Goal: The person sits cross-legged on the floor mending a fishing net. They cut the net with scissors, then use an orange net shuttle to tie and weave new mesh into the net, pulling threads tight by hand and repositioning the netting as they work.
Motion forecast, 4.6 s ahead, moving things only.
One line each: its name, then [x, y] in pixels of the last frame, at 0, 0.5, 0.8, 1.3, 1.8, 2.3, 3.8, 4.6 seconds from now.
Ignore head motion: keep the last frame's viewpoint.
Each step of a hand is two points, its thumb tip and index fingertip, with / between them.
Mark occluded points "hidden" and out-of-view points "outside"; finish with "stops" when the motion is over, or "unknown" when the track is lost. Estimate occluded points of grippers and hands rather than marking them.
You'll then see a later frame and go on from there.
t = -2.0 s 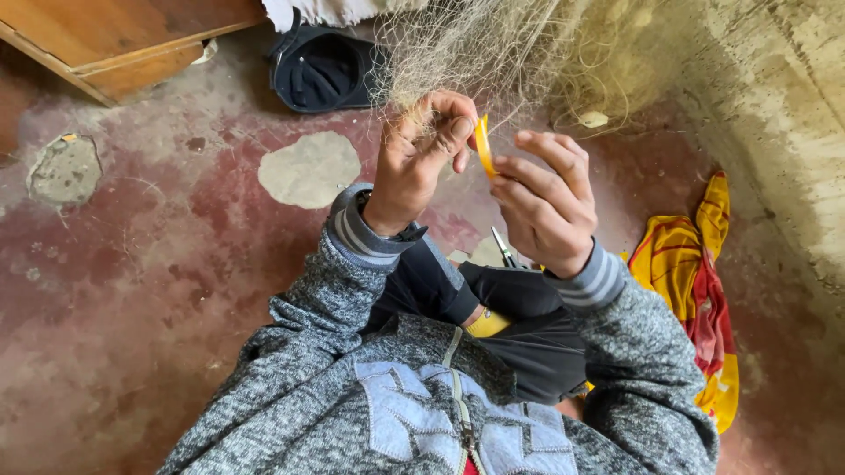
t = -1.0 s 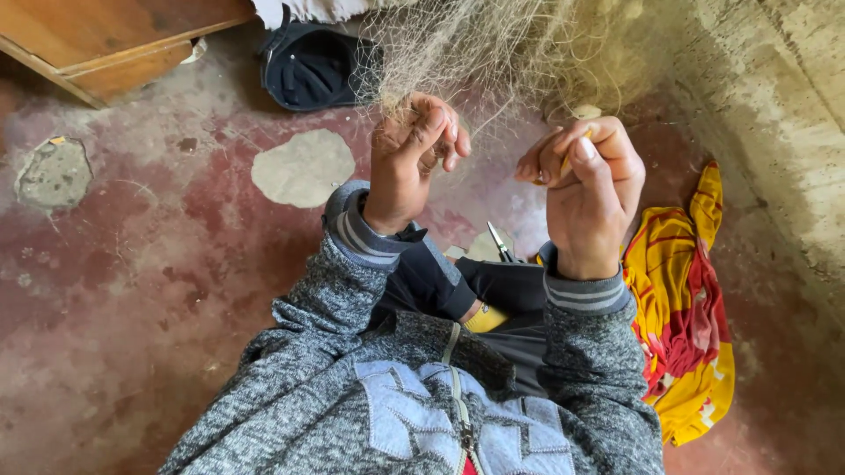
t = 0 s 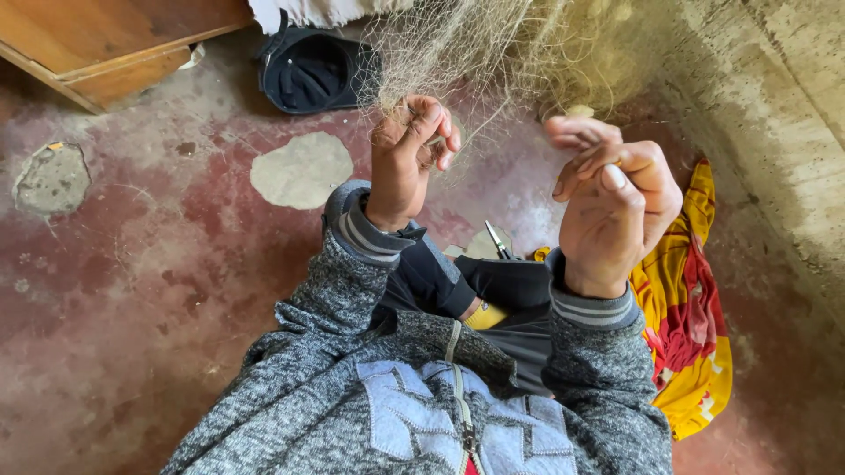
translucent fishing net: [453, 50] [455, 30] [457, 22] [455, 27] [446, 26] [448, 27] [467, 36] [471, 35]
orange net shuttle: [581, 144] [590, 109] [596, 85] [595, 73] [565, 74] [538, 71] [504, 109] [484, 104]
left hand: [436, 108]/[440, 122] [424, 95]/[431, 131] [423, 95]/[427, 129] [422, 98]/[428, 133] [441, 113]/[434, 112] [448, 101]/[449, 109] [472, 100]/[469, 103] [474, 103]/[475, 105]
right hand: [609, 167]/[582, 177] [631, 84]/[612, 93] [632, 50]/[613, 65] [631, 42]/[614, 59] [584, 52]/[564, 65] [529, 77]/[514, 80] [495, 99]/[490, 97] [486, 94]/[489, 87]

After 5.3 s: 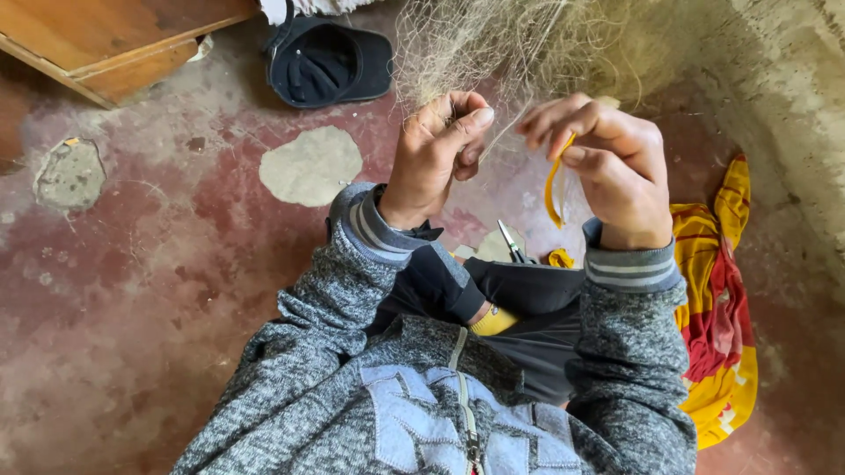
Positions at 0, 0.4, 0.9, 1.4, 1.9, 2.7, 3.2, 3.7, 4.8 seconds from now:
translucent fishing net: [482, 46] [480, 48] [486, 53] [493, 54] [482, 53] [458, 54] [458, 56] [463, 61] [465, 54]
orange net shuttle: [552, 179] [542, 123] [515, 140] [545, 137] [529, 130] [510, 130] [521, 137] [526, 143] [546, 156]
left hand: [486, 117]/[484, 119] [486, 117]/[481, 119] [488, 117]/[488, 121] [490, 120]/[489, 119] [490, 124]/[489, 118] [467, 120]/[466, 106] [466, 125]/[467, 112] [470, 129]/[479, 122] [472, 134]/[475, 118]
right hand: [567, 154]/[559, 154] [537, 121]/[529, 91] [525, 142]/[519, 132] [532, 121]/[522, 123] [529, 120]/[517, 118] [504, 121]/[496, 118] [500, 120]/[492, 117] [503, 123]/[498, 123] [558, 151]/[568, 147]

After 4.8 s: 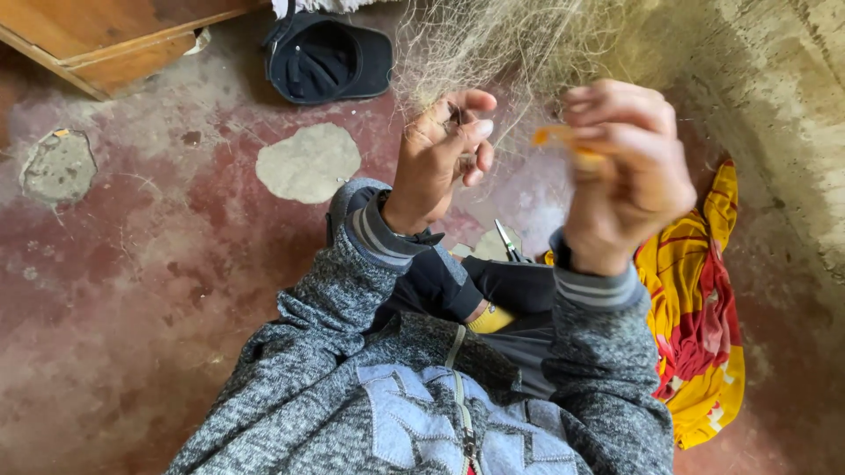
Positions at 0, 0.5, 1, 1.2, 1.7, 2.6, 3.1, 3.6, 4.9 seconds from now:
translucent fishing net: [482, 45] [483, 50] [489, 50] [505, 48] [529, 51] [488, 40] [473, 31] [516, 13] outside
orange net shuttle: [568, 141] [563, 142] [524, 157] [523, 163] [526, 164] [547, 192] [543, 256] [539, 321] [537, 368]
left hand: [486, 124]/[488, 108] [475, 109]/[468, 104] [491, 98]/[472, 94] [513, 101]/[505, 98] [522, 108]/[516, 123] [465, 92]/[468, 102] [436, 83]/[439, 104] [441, 99]/[461, 121] [415, 123]/[455, 132]
right hand: [580, 136]/[590, 133] [531, 132]/[542, 126] [503, 151]/[493, 148] [500, 156]/[488, 150] [510, 159]/[497, 155] [581, 155]/[561, 131] [518, 221]/[517, 199] [557, 275]/[554, 278] [506, 237]/[502, 226]

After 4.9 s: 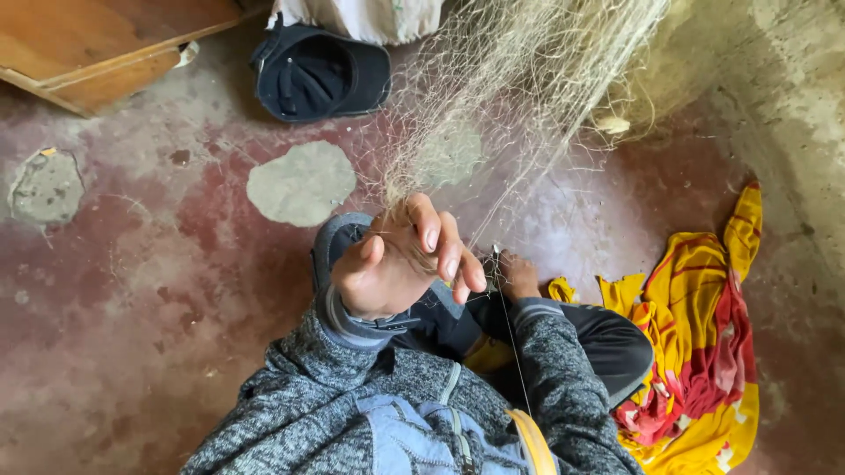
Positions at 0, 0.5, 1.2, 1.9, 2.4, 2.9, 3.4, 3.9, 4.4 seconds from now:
translucent fishing net: [502, 90] [491, 99] [494, 109] [486, 119] [489, 119] [483, 102] [484, 103] [554, 140] [569, 166]
black-handled scissors: [498, 267] [500, 281] [507, 321] [504, 297] [502, 299] [565, 248] [542, 258] [525, 265] [525, 265]
left hand: [374, 247]/[424, 247] [368, 263]/[421, 258] [374, 266]/[424, 266] [379, 284]/[428, 275] [384, 280]/[429, 275] [357, 208]/[408, 217] [324, 205]/[392, 206] [331, 208]/[400, 213] [381, 229]/[434, 250]
right hand: [506, 267]/[503, 255] [474, 268]/[478, 254] [487, 351]/[500, 299] [501, 311]/[513, 274] [496, 313]/[508, 277] [551, 277]/[568, 238] [485, 241]/[486, 238] [642, 282]/[626, 272] [639, 308]/[621, 299]

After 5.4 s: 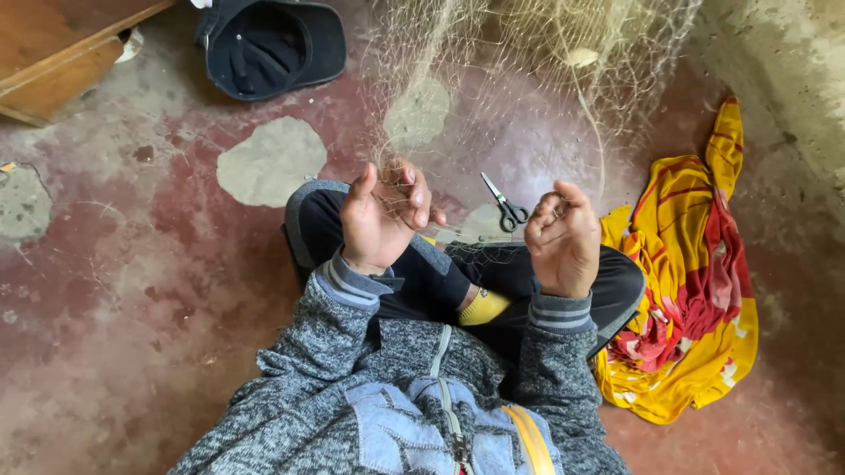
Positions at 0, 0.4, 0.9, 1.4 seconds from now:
translucent fishing net: [522, 82] [521, 85] [516, 88] [508, 95]
left hand: [368, 167]/[409, 181] [351, 162]/[390, 174] [332, 158]/[374, 173] [318, 161]/[347, 198]

